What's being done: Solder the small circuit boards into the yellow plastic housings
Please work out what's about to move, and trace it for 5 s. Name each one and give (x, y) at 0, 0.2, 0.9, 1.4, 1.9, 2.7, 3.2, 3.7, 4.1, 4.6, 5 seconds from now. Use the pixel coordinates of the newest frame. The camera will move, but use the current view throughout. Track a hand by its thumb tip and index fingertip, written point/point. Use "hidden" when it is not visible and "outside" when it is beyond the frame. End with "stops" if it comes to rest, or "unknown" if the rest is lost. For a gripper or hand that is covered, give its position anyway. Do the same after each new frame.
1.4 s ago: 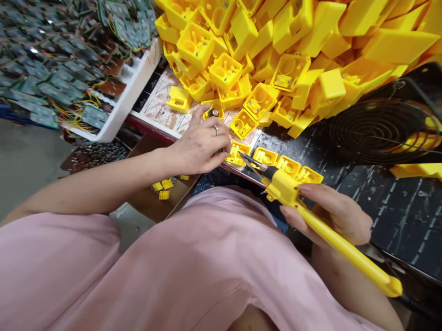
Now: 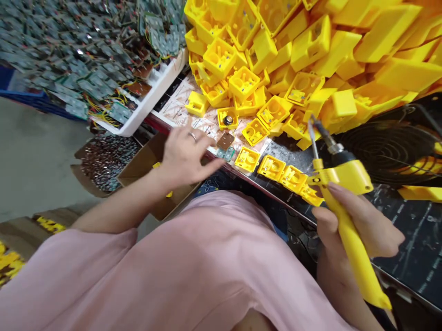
yellow soldering gun: (340, 182) (329, 175) (298, 152) (296, 148) (334, 178) (327, 184) (335, 190) (322, 207) (298, 202) (301, 202) (317, 202)
yellow plastic housing: (247, 160) (247, 160) (225, 146) (229, 140) hidden hidden hidden hidden hidden hidden hidden
yellow plastic housing: (271, 168) (271, 168) (262, 164) stops
small wired circuit board: (227, 153) (230, 152) (216, 127) (245, 128) hidden hidden (249, 138) hidden hidden hidden hidden
left hand: (224, 154)/(215, 144) (223, 159)/(225, 150) (213, 124)/(212, 126) (245, 115)/(251, 104) (249, 150)/(245, 145) (253, 144)/(237, 144) (248, 147)/(242, 146) (250, 157)/(244, 159) stops

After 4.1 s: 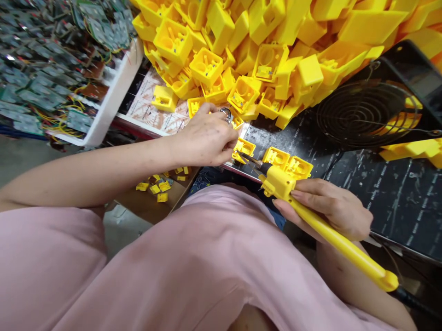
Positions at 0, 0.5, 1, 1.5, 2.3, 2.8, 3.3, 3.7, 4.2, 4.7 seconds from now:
yellow soldering gun: (279, 183) (282, 183) (296, 180) (300, 176) (298, 174) (277, 172) (328, 168) (333, 154) (300, 146) (292, 143)
yellow plastic housing: hidden hidden hidden hidden hidden hidden hidden (210, 134) (209, 133) (158, 189)
yellow plastic housing: (243, 151) (243, 151) (243, 151) (243, 151) (243, 151) (243, 151) (243, 151) (243, 151) (244, 145) (236, 129)
yellow plastic housing: (276, 159) (276, 159) (276, 159) (276, 159) (276, 159) (276, 159) (276, 159) (276, 159) (266, 156) (259, 154)
small wired circuit board: hidden hidden hidden hidden hidden hidden hidden (223, 121) (226, 130) hidden
left hand: (229, 146)/(224, 150) (230, 145)/(225, 148) (230, 145)/(226, 147) (232, 142)/(228, 145) (234, 136)/(232, 142) (237, 138)/(234, 144) (243, 137)/(238, 133) (221, 153)/(210, 118) (226, 145)/(229, 138) (156, 132)/(165, 124)
right hand: (275, 192)/(291, 200) (281, 197)/(294, 201) (296, 199)/(305, 202) (292, 191)/(333, 174) (289, 188)/(323, 170) (277, 188)/(292, 192) (300, 196)/(336, 160) (297, 166)/(298, 156) (262, 162)/(267, 151) (255, 161)/(260, 145)

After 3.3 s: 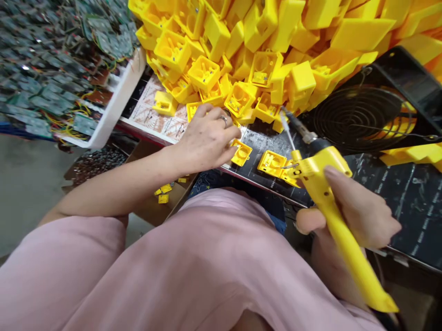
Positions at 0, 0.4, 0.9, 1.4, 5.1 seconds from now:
yellow soldering gun: (320, 173) (327, 158) (295, 150) (288, 147) (343, 177)
yellow plastic housing: hidden (207, 138) (206, 136) (155, 191) hidden
yellow plastic housing: (240, 154) (240, 154) (241, 149) (233, 133) hidden
yellow plastic housing: (272, 164) (272, 164) (261, 160) (254, 157) (264, 159)
yellow plastic housing: (293, 174) (290, 172) hidden hidden (281, 165)
small wired circuit board: hidden (221, 125) (222, 134) hidden hidden
left hand: (239, 141)/(235, 137) (219, 156)/(207, 122) (222, 149)/(226, 141) (154, 136)/(164, 128) (214, 135)/(217, 135)
right hand: (294, 200)/(327, 165) (293, 170)/(292, 160) (259, 165)/(263, 154) (252, 164)/(256, 149) (290, 198)/(326, 162)

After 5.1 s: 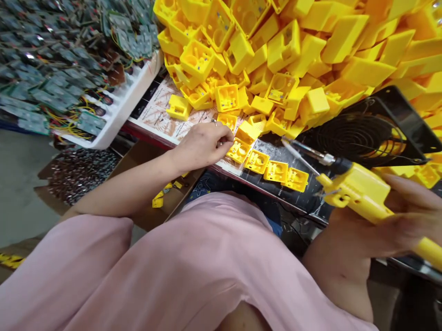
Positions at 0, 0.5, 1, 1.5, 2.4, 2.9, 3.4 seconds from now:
yellow soldering gun: (358, 190) (276, 176) (292, 175) (281, 175) (284, 175) (284, 175) (277, 181)
left hand: (229, 143)/(230, 143) (229, 141)/(229, 141) (231, 141)/(229, 141) (230, 142)/(229, 142) (231, 143)/(228, 142) (231, 142)/(227, 144) (226, 148)/(224, 153)
right hand: (308, 207)/(341, 176) (270, 187)/(286, 190) (280, 185)/(294, 194) (273, 187)/(295, 172) (276, 185)/(297, 174) (277, 187)/(308, 170) (274, 191)/(290, 181)

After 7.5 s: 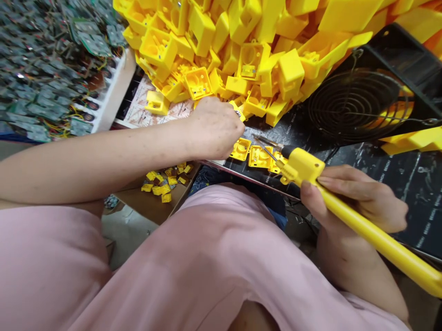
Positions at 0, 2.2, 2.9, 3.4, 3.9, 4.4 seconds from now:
yellow soldering gun: (303, 168) (276, 173) (307, 159) (331, 149) (291, 143) (296, 144)
yellow plastic housing: hidden hidden hidden (210, 142) (119, 169) hidden
yellow plastic housing: (240, 150) (240, 150) (240, 150) (240, 150) (257, 157) (260, 159)
left hand: (229, 139)/(228, 140) (227, 148)/(222, 153) (226, 146)/(223, 151) (218, 152)/(218, 130) (160, 146)/(177, 114) (232, 147)/(258, 129)
right hand: (292, 181)/(308, 184) (271, 190)/(285, 189) unknown

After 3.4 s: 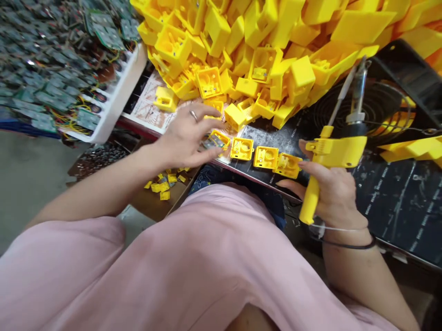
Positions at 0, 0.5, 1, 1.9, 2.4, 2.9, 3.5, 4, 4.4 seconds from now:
yellow soldering gun: (337, 152) (298, 144) (303, 146) (272, 137) (279, 132) (266, 116) (274, 119) (267, 125) (254, 119)
yellow plastic housing: (220, 140) (130, 160) hidden hidden hidden hidden hidden hidden hidden
yellow plastic housing: (242, 149) (266, 157) (268, 160) (252, 155) (250, 153) (249, 151) (254, 152) (254, 154) (246, 154)
yellow plastic housing: (213, 109) (213, 109) (213, 109) (217, 132) (215, 137) stops
small wired circuit board: hidden hidden hidden (94, 27) hidden hidden (193, 129) stops
left hand: (226, 149)/(227, 128) (172, 140)/(189, 110) (239, 145)/(266, 130) (225, 142)/(231, 136) (153, 31)/(137, 27) unknown
right hand: (281, 171)/(290, 160) (262, 166)/(269, 152) (266, 168)/(272, 153) (251, 159)/(245, 143) (255, 154)/(251, 134) (236, 149)/(235, 131) (238, 151)/(240, 134) (238, 154)/(241, 141) (228, 153)/(228, 135)

